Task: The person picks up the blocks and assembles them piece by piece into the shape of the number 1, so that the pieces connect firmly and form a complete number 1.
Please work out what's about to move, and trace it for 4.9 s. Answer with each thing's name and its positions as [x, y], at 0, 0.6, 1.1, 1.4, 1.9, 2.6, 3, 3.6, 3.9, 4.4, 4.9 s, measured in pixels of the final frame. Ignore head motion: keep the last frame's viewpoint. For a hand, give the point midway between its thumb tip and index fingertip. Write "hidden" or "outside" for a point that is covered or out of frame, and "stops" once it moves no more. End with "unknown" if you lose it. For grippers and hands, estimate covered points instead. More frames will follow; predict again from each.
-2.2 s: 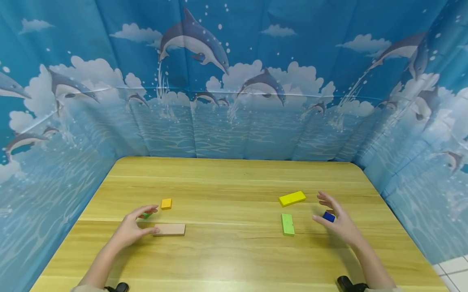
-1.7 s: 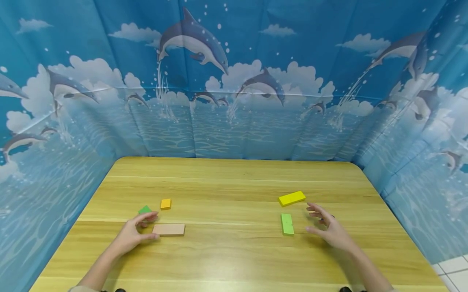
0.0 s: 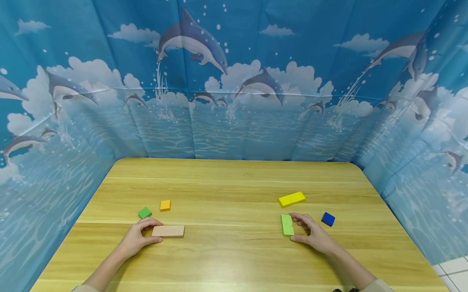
plain wooden rectangular block: [168, 231] [168, 231] [174, 228] [187, 227] [214, 232] [237, 244] [240, 248] stops
left hand: [170, 232] [170, 233] [175, 230] [189, 230] [214, 234] [238, 246] [242, 251] stops

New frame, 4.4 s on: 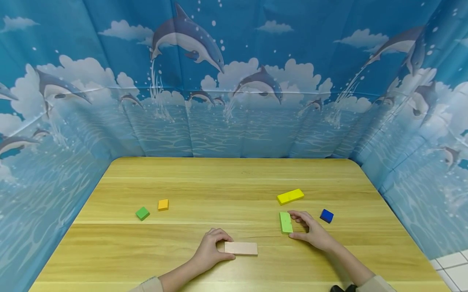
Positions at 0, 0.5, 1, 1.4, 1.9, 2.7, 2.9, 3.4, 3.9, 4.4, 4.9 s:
light green rectangular block: [286, 222] [286, 222] [286, 222] [286, 222] [285, 221] [260, 218] [254, 220] [246, 223] [242, 224] stops

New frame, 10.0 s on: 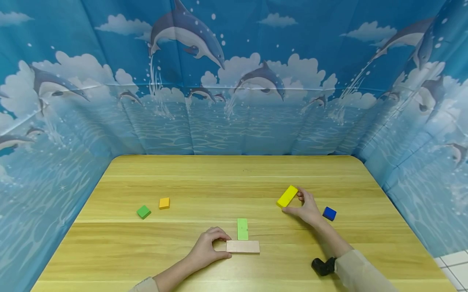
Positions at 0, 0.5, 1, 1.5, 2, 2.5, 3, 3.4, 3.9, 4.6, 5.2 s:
long yellow block: [287, 196] [287, 197] [286, 198] [277, 195] [256, 194] [246, 199] [242, 201] stops
right hand: [298, 197] [297, 198] [296, 199] [286, 195] [266, 194] [255, 198] [252, 200] stops

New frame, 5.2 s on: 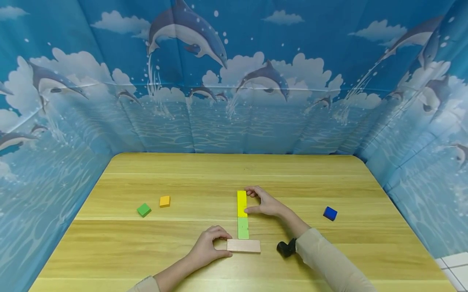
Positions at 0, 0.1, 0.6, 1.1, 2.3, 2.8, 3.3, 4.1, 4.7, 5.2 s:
small blue square block: [331, 213] [331, 213] [331, 213] [331, 213] [331, 213] [331, 213] [331, 213] [330, 210] [312, 190] [291, 177]
right hand: [252, 198] [252, 196] [274, 182] [308, 187] [346, 211] [342, 214] [341, 214] [340, 212] [322, 192] [301, 179]

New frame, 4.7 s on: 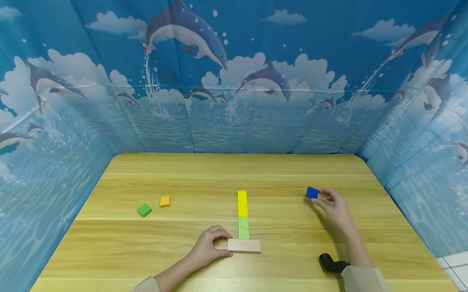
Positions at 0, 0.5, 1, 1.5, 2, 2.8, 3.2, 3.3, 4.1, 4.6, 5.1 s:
small blue square block: [312, 193] [291, 180] [272, 175] [259, 174] [249, 180] [244, 185] stops
right hand: [323, 194] [301, 182] [282, 177] [268, 175] [259, 180] [253, 184] stops

